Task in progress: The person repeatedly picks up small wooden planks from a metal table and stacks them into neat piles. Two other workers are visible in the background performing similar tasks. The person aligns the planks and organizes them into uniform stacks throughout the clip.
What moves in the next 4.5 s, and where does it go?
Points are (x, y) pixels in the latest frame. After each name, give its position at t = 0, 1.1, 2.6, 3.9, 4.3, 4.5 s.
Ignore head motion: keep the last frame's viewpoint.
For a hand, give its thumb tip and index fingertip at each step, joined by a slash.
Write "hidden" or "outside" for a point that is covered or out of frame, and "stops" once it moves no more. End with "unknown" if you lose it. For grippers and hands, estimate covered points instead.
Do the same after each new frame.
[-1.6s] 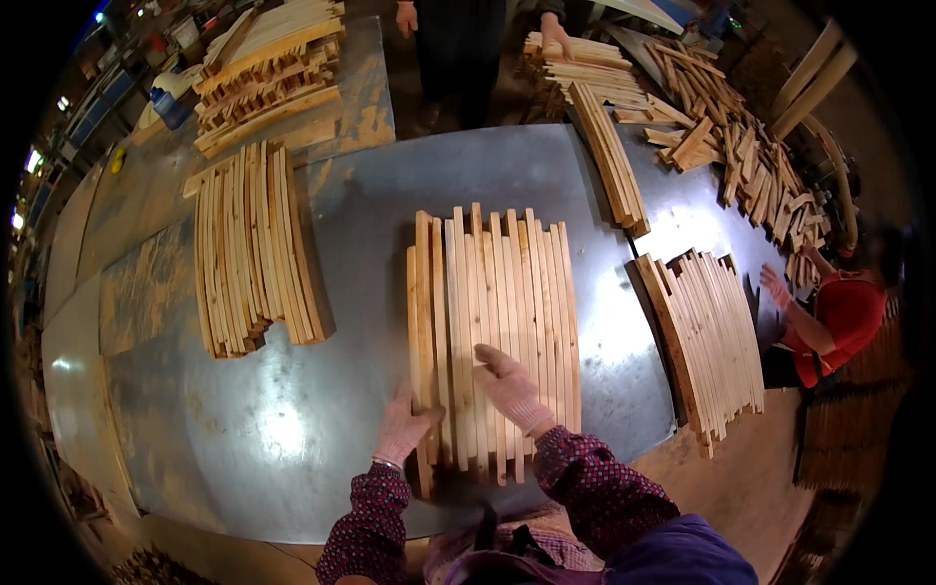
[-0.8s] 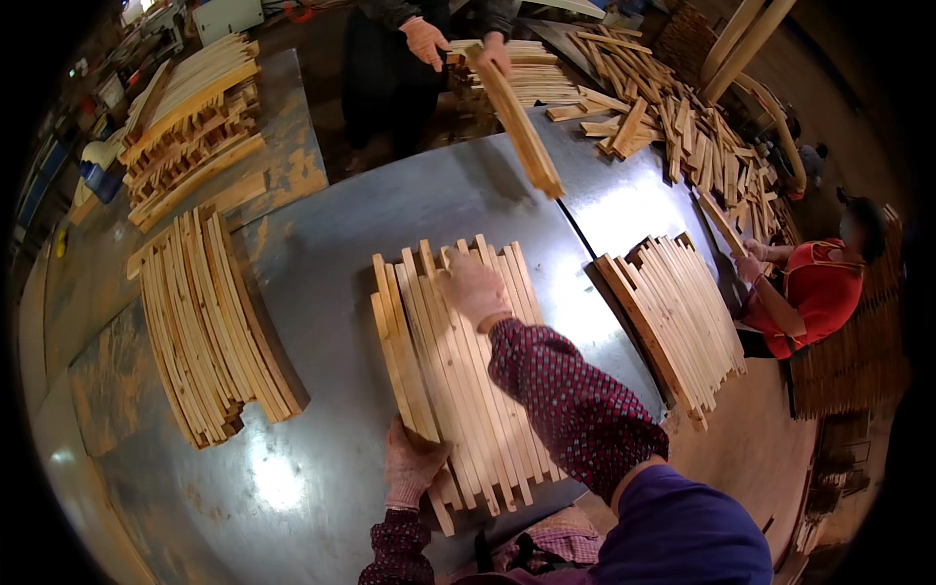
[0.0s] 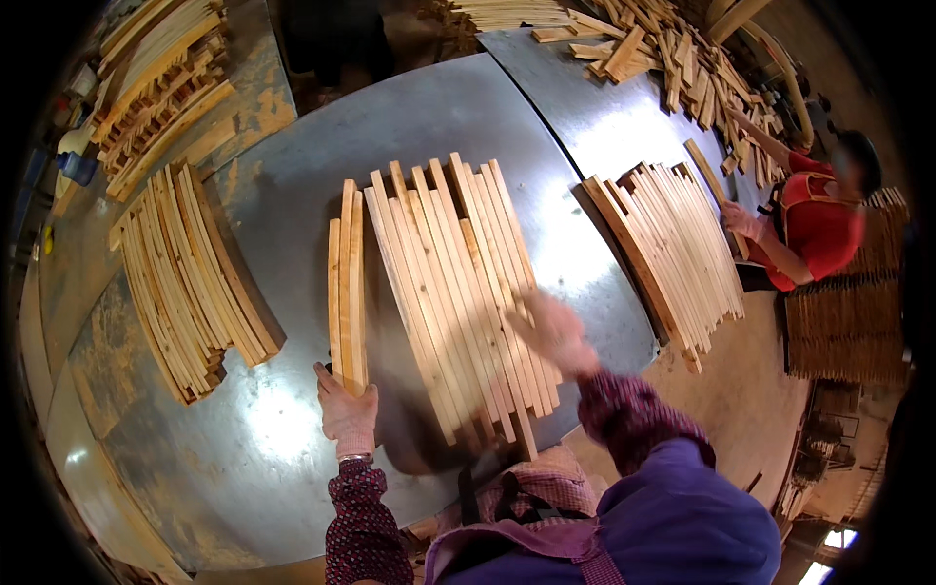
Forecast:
small bunch of wooden planks: (348, 292) (341, 310) (308, 320) (335, 307) (499, 138) (517, 111)
left hand: (367, 389)/(312, 366) (377, 385)/(317, 367) (439, 369)/(382, 339) (298, 407)/(289, 383) (415, 360)/(389, 348) (418, 359)/(388, 359)
right hand: (508, 318)/(516, 312) (389, 459)/(400, 451) (385, 230)/(400, 197) (312, 312)/(346, 275) (478, 141)/(515, 120) (502, 108)/(539, 95)

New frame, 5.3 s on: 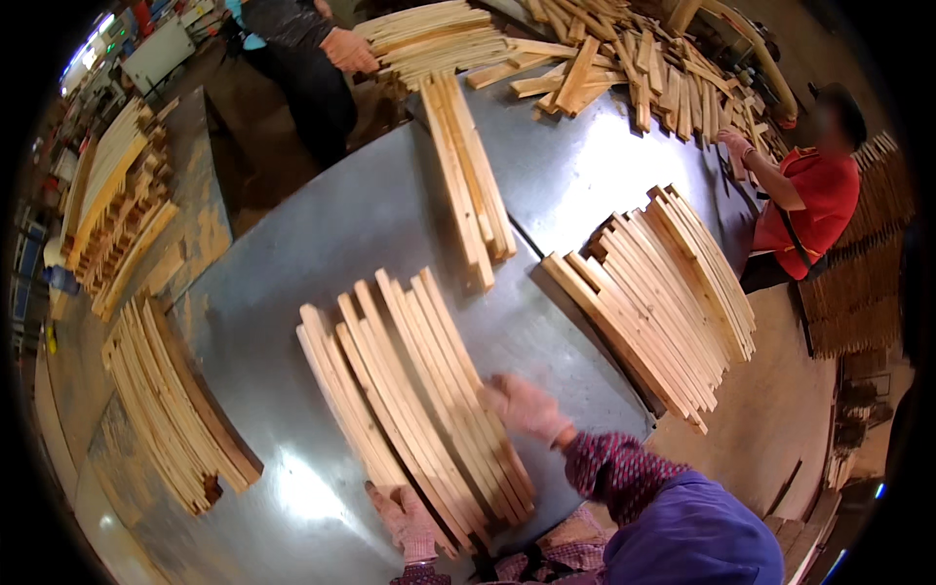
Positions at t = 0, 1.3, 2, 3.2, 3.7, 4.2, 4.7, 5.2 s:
wide bundle of pale curved planks: (417, 409) (308, 331) (318, 326) stops
bundle of knotty curved planks: (636, 322) (636, 322) (636, 322) (588, 346) (570, 365) (612, 339) (530, 393) (538, 395)
left hand: (405, 490)/(369, 485) (390, 442)/(312, 425) (488, 473)/(443, 444) (568, 371)/(533, 354) (552, 384)/(541, 369) (522, 312)/(528, 287) (512, 398)/(478, 369) (511, 443)/(460, 416)
right hand: (480, 383)/(488, 372) (403, 364)/(408, 347) (634, 411)/(644, 398) (657, 343)/(653, 344) (623, 335)/(616, 342) (701, 280)/(666, 239) (582, 406)/(589, 364) (591, 426)/(601, 398)

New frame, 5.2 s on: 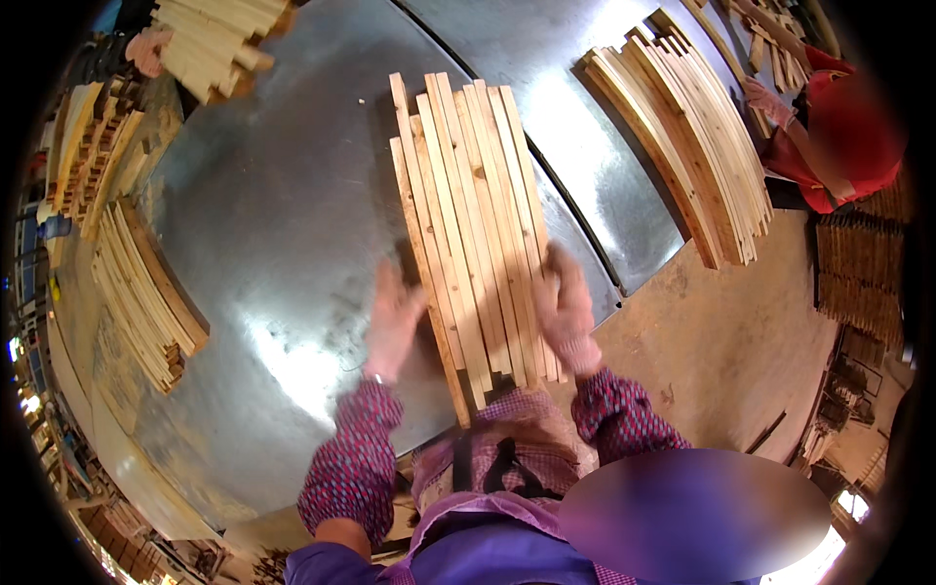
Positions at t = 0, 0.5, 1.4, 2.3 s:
single brownish wooden plank: (427, 285) (420, 266) (477, 15) outside
left hand: (432, 292)/(386, 261) (455, 391)/(442, 361) (448, 305)/(404, 282) (440, 301)/(418, 277)
right hand: (531, 283)/(546, 249) (477, 407)/(474, 385) (483, 49)/(491, 53) (523, 241)/(527, 229)

